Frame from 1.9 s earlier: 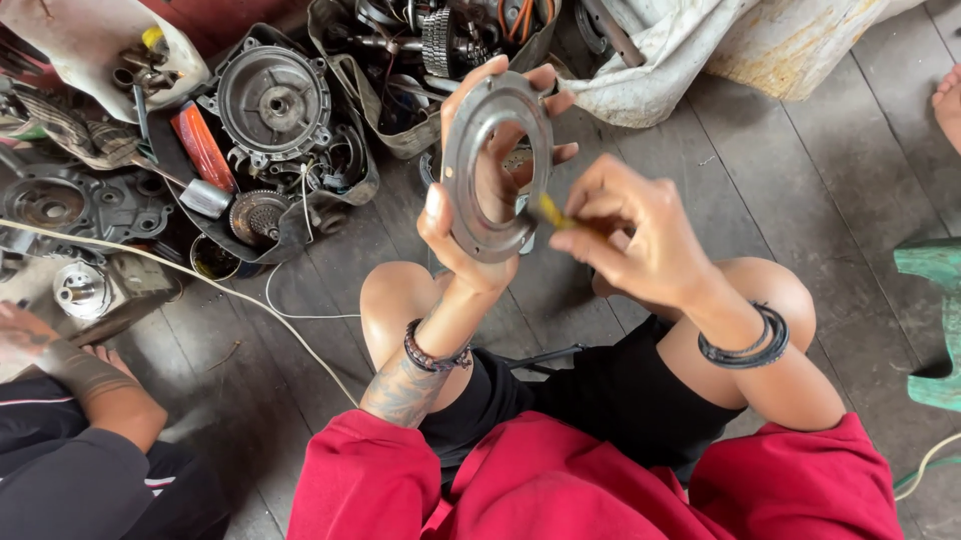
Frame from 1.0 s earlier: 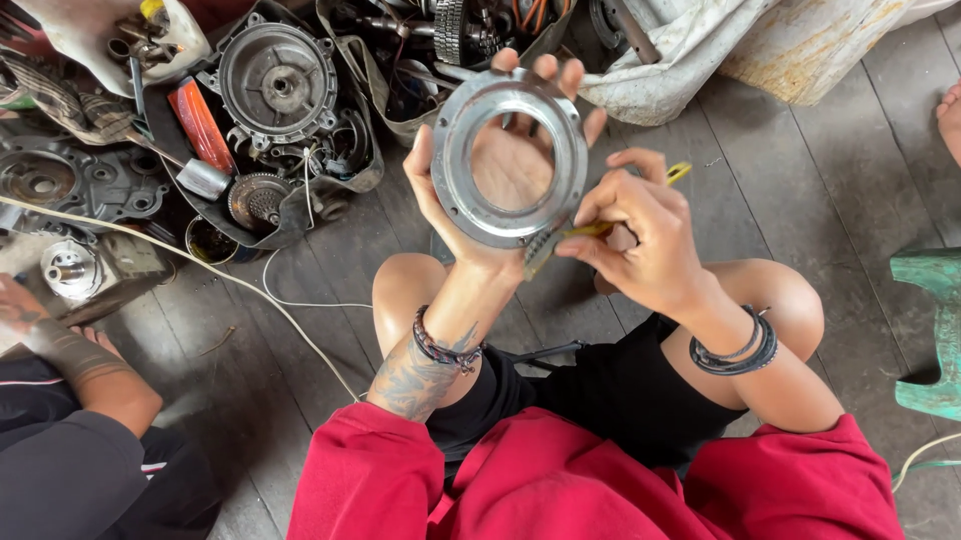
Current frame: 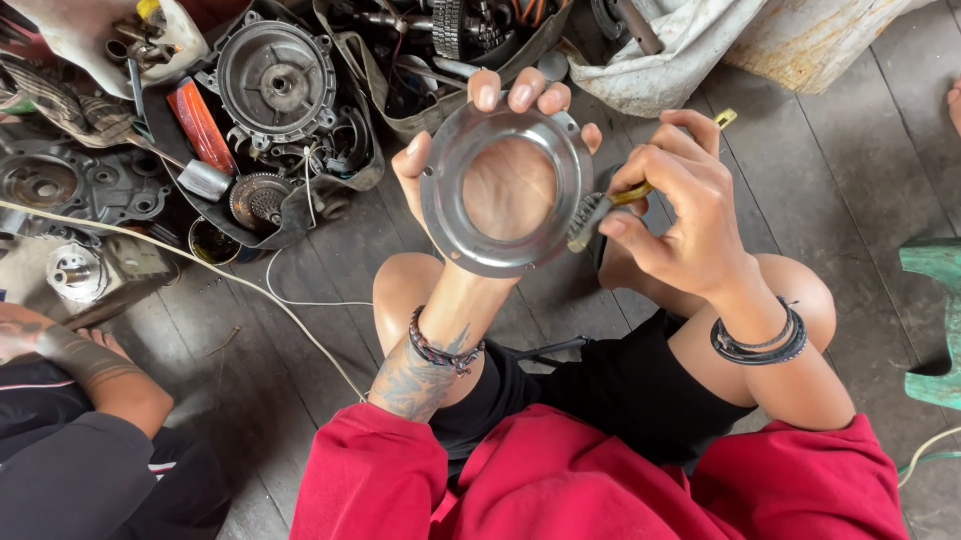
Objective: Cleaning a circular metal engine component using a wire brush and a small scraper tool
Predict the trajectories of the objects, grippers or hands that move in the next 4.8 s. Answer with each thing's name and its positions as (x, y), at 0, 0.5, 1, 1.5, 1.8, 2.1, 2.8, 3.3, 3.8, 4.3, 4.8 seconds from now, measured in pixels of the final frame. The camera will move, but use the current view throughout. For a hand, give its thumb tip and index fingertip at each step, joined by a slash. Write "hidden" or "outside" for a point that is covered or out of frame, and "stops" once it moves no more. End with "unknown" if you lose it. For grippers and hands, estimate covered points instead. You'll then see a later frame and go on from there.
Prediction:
round metal ring plate: (506, 183) (503, 193) (498, 191) (494, 194) (491, 194) (489, 193) (505, 195) (503, 200) stops
yellow-handled wire brush: (643, 187) (653, 191) (642, 200) (637, 211) (641, 210) (651, 198) (675, 182) (668, 189) (665, 186) (659, 198) (674, 185)
left hand: (421, 141)/(478, 111) (414, 159)/(463, 130) (410, 156)/(459, 133) (398, 158)/(448, 132) (394, 159)/(443, 132) (395, 159)/(444, 132) (416, 164)/(466, 139) (414, 169)/(465, 143) (424, 174)/(472, 147) (412, 177)/(462, 148) (419, 181)/(468, 151)
right hand: (589, 223)/(616, 204) (554, 268)/(615, 226) (545, 279)/(608, 236) (541, 286)/(604, 244) (534, 284)/(603, 248) (539, 269)/(613, 237) (543, 259)/(621, 230) (543, 267)/(620, 237) (541, 265)/(615, 234) (535, 276)/(612, 248) (545, 262)/(620, 234)

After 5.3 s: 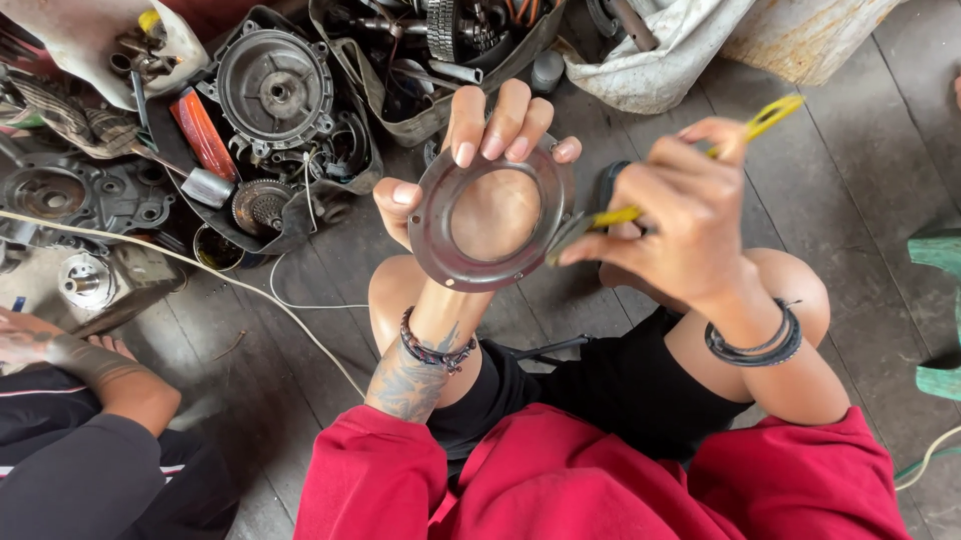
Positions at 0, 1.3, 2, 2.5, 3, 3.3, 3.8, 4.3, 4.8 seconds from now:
round metal ring plate: (491, 208) (490, 202) (488, 183) (482, 203) (491, 204) (488, 199) (484, 186) (610, 181) (572, 167)
yellow-handled wire brush: (670, 181) (680, 189) (632, 199) (584, 228) (573, 240) (605, 212) (610, 192) (756, 142) (665, 164)
left hand: (405, 184)/(454, 157) (397, 169)/(447, 143) (399, 140)/(469, 99) (437, 196)/(472, 139) (467, 211)/(493, 155) (438, 184)/(476, 141) (392, 142)/(469, 68) (544, 172)/(644, 150) (502, 174)/(593, 126)
right hand: (545, 257)/(621, 230) (541, 257)/(629, 238) (561, 215)/(609, 216) (518, 253)/(572, 238) (524, 263)/(544, 253) (537, 222)/(587, 224) (563, 223)/(579, 219) (679, 127)/(686, 129) (617, 163)/(642, 149)

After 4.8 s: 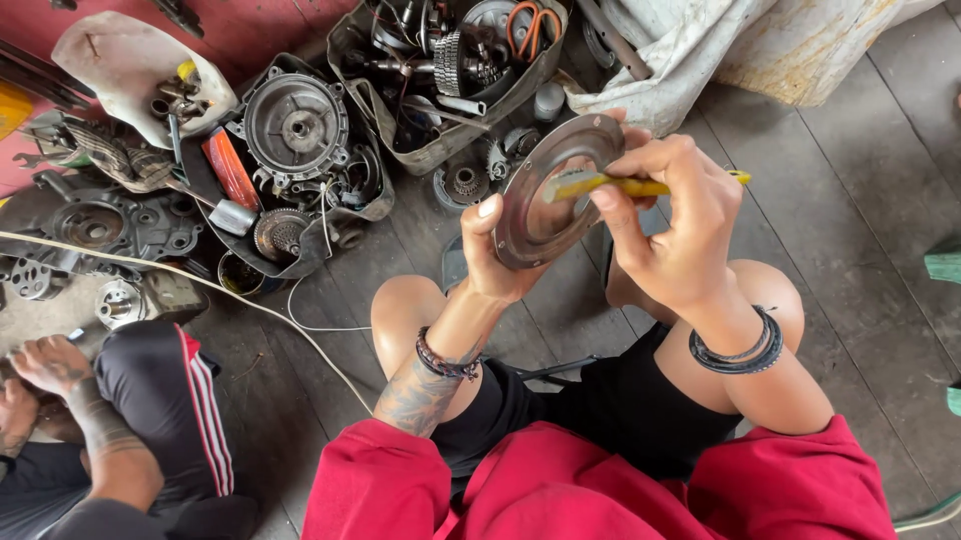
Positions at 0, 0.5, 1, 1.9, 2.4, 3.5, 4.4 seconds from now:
round metal ring plate: (559, 192) (567, 210) (553, 210) (539, 202) (561, 215) stops
yellow-handled wire brush: (643, 186) (647, 175) (656, 159) (616, 195) (585, 236) (576, 263) (576, 265)
left hand: (492, 201)/(577, 153) (534, 215)/(626, 154) (515, 230)/(604, 141) (496, 250)/(574, 114) (540, 285)/(583, 131) (530, 295)/(582, 129) (530, 291)/(591, 134)
right hand: (597, 187)/(620, 174) (576, 207)/(602, 194) (596, 172)/(642, 179) (621, 194)/(638, 183) (586, 235)/(616, 187) (573, 251)/(568, 209) (574, 254)/(574, 212)

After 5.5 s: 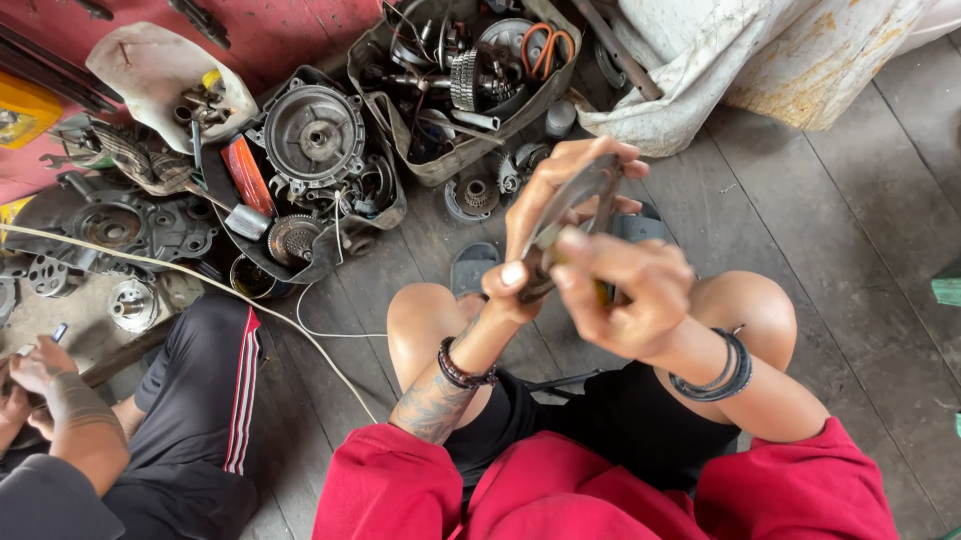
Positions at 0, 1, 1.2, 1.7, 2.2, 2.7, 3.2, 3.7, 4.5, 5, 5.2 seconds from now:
round metal ring plate: (571, 218) (570, 226) (561, 228) (578, 223) (581, 231) (553, 207) (593, 232) (634, 255) (633, 271) (618, 274) (612, 283)
yellow-handled wire brush: (583, 270) (619, 250) (606, 254) (622, 253) (629, 248) (666, 190) (720, 174) (750, 172) (775, 173) (755, 188) (734, 210)
left hand: (530, 288)/(619, 142) (546, 288)/(611, 156) (537, 279)/(606, 152) (555, 291)/(625, 163) (562, 303)/(623, 175) (486, 214)/(598, 119) (557, 224)/(662, 164) (619, 320)/(678, 173) (604, 345)/(681, 191) (596, 342)/(673, 193) (591, 358)/(666, 197)
right hand: (574, 259)/(582, 231) (611, 225)/(630, 184) (598, 232)/(610, 189) (619, 232)/(641, 184) (628, 225)/(657, 183) (663, 176)/(712, 132) (716, 138)/(715, 155) (732, 183)/(784, 177) (755, 213)/(764, 217) (747, 220)/(777, 236) (749, 217)/(768, 237)

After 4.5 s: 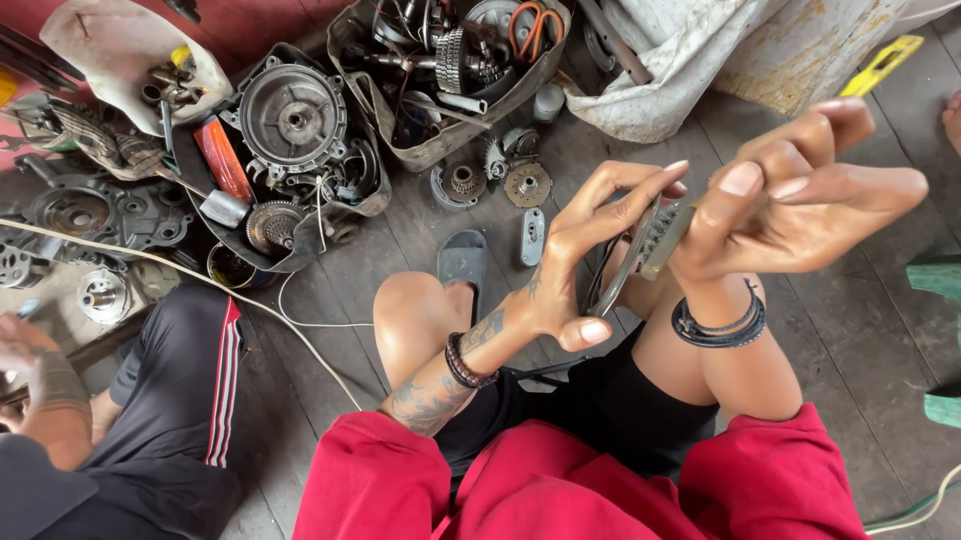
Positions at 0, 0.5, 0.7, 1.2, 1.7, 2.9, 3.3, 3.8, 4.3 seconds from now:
round metal ring plate: (628, 255) (613, 258) (606, 267) (604, 266) (601, 271) (597, 259) (593, 264) (595, 256) (596, 256)
yellow-handled wire brush: (773, 153) (751, 169) (729, 192) (716, 204) (716, 202) (698, 209) (727, 179) (724, 186) (699, 211)
left hand: (599, 330)/(676, 172) (591, 328)/(668, 174) (586, 344)/(661, 179) (584, 338)/(664, 180) (578, 338)/(664, 184) (569, 332)/(663, 179) (552, 306)/(658, 172) (564, 299)/(660, 174) (563, 299)/(658, 173)
right hand: (753, 194)/(761, 198) (742, 203)/(772, 218) (744, 199)/(763, 219) (709, 216)/(742, 219) (690, 212)/(723, 232) (659, 214)/(673, 236) (683, 198)/(698, 209) (648, 218)/(659, 240) (630, 229)/(640, 258)

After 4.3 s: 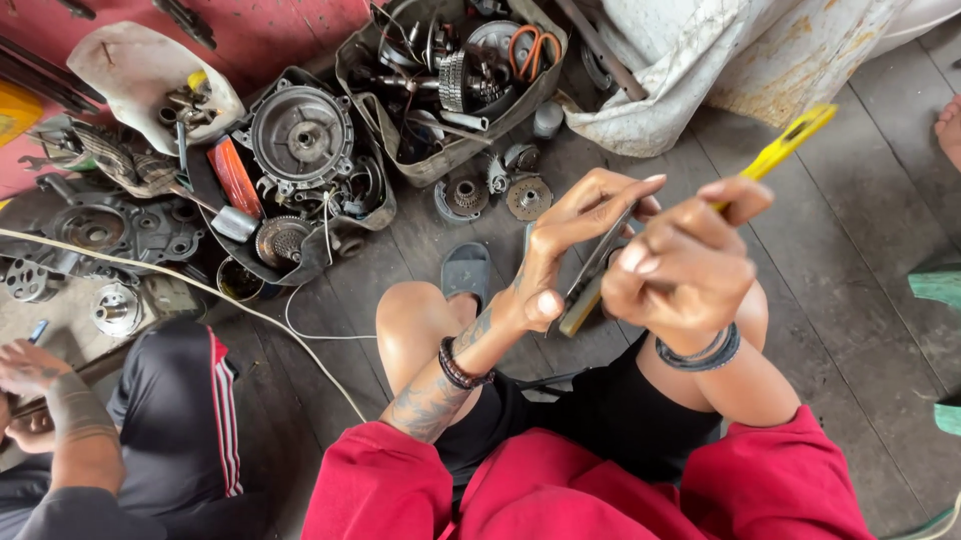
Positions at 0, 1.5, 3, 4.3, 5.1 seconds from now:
round metal ring plate: (598, 261) (592, 242) (603, 247) (612, 255) (606, 246)
yellow-handled wire brush: (697, 219) (710, 191) (720, 213) (718, 214) (745, 212)
left hand: (566, 301)/(657, 182) (593, 207)/(645, 180) (605, 215)/(656, 190) (602, 248)/(666, 188) (607, 233)/(657, 178)
right hand: (630, 236)/(641, 264) (626, 219)/(639, 258) (626, 228)/(639, 270) (643, 226)/(648, 262) (664, 223)/(674, 269)

